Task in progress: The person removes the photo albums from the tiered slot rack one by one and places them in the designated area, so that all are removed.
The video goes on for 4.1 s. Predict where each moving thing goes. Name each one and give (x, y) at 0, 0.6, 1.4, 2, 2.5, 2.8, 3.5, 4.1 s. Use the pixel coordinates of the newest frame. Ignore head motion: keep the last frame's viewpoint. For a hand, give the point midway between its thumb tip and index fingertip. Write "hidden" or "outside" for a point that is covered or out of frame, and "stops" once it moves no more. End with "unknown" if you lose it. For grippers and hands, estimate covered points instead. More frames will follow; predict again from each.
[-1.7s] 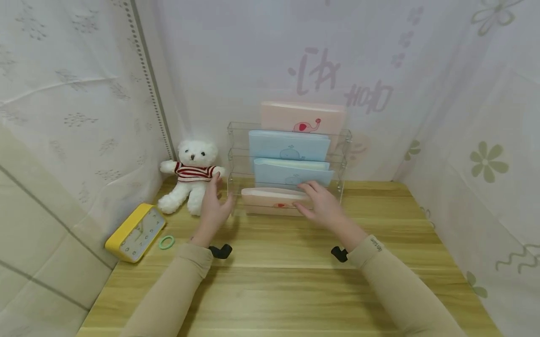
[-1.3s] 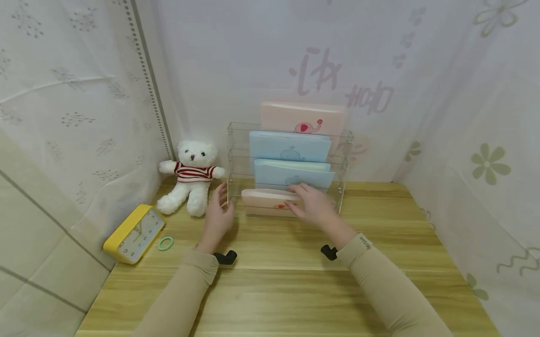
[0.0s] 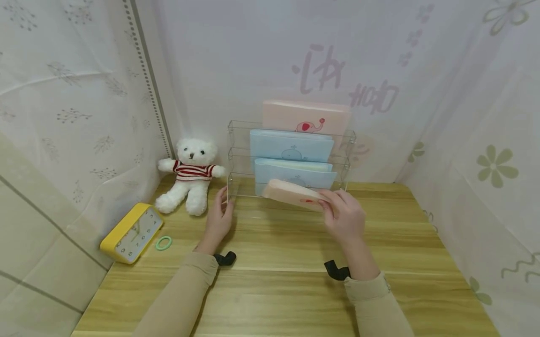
pink elephant photo album: (297, 196) (295, 232) (292, 252) (281, 267) (275, 276) stops
right hand: (314, 195) (305, 218) (294, 233) (282, 244) (276, 253) (276, 254) (277, 255) (303, 198)

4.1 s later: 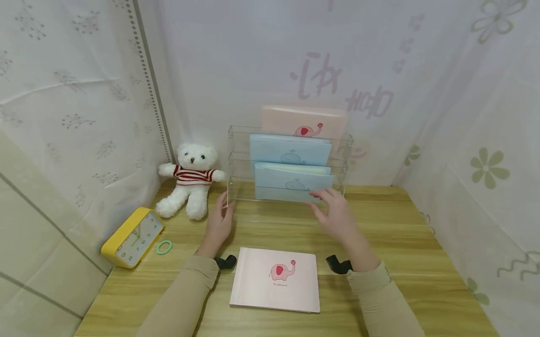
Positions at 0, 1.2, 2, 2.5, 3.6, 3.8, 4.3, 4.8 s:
blue whale photo album: (293, 183) (291, 183) (295, 175) (335, 177) (388, 195) (380, 199) (370, 206) (362, 213)
right hand: (302, 200) (299, 174) (307, 169) (360, 185) (405, 206) (397, 207) (388, 211) (380, 212)

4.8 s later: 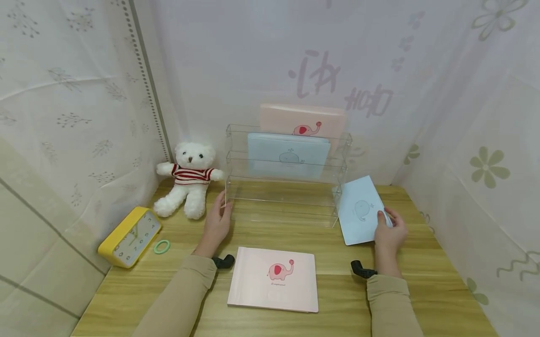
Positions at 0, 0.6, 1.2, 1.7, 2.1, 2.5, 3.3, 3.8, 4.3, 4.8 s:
blue whale photo album: (361, 211) (354, 205) (352, 207) (352, 207) (347, 215) stops
blue whale photo album: (288, 156) (288, 156) (288, 156) (288, 156) (288, 156) (288, 156) (287, 157) (287, 156) (295, 152) (287, 209)
right hand: (380, 210) (369, 211) (358, 216) (360, 209) (332, 176) (318, 147) (297, 141) (297, 139) (313, 140) (298, 195)

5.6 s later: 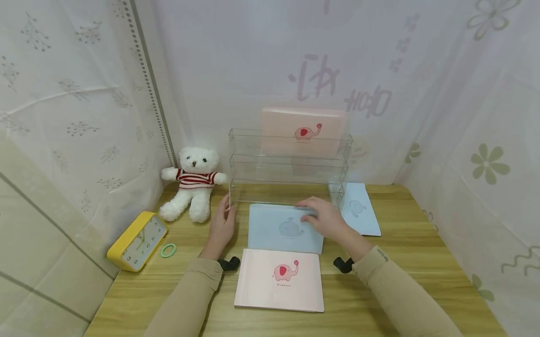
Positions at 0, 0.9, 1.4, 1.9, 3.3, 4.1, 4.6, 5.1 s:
pink elephant photo album: (280, 280) (282, 306) stops
blue whale photo album: (286, 228) (284, 247) stops
pink elephant photo album: (303, 132) (303, 132) (303, 132) (303, 132) (292, 130) (293, 124) (312, 134) (343, 199)
right hand: (292, 213) (291, 230) (290, 236) (290, 237) (296, 106) (308, 103) (334, 110) (357, 181)

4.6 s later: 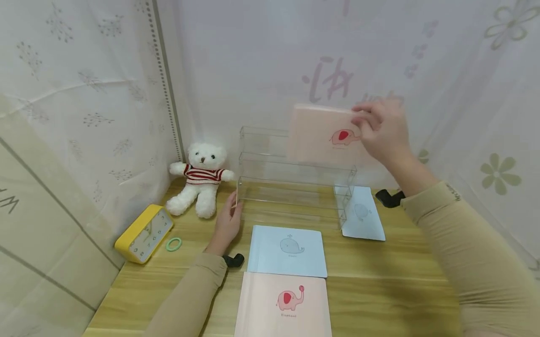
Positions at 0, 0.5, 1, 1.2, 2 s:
pink elephant photo album: (332, 137) (357, 202) (364, 243) (369, 251) (371, 265)
right hand: (348, 114) (367, 185) (368, 224) (371, 232) (369, 245)

